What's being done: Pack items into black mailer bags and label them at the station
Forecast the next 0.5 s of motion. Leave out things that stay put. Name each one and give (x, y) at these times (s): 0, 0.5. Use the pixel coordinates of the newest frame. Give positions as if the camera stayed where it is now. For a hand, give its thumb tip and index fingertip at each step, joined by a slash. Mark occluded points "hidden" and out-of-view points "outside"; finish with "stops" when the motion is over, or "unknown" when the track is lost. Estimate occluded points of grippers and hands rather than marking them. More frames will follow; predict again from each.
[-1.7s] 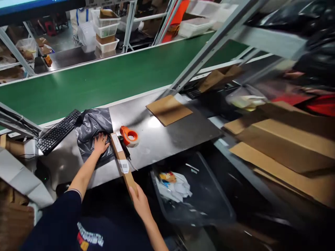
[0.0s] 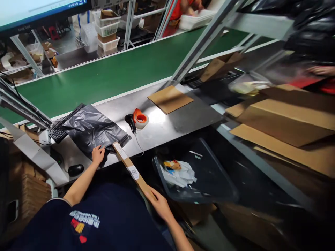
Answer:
left hand: (103, 149)/(105, 147) (102, 144)/(103, 140)

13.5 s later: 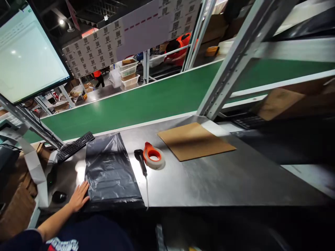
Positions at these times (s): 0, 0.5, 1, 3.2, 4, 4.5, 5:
black plastic mailer bag: (111, 171) (111, 171) (111, 171) (101, 170) (97, 167) (102, 168) (106, 165)
left hand: (87, 196)/(89, 184) (75, 212)/(88, 195) (81, 210)/(92, 191) unknown

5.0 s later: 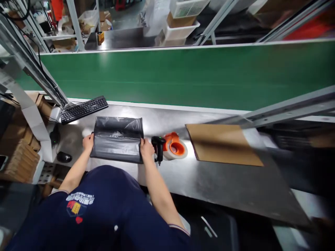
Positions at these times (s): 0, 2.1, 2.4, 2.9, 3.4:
left hand: (93, 134)/(93, 136) (80, 158)/(74, 152) (66, 167)/(64, 159) (66, 160)/(67, 153) (87, 133)/(83, 129)

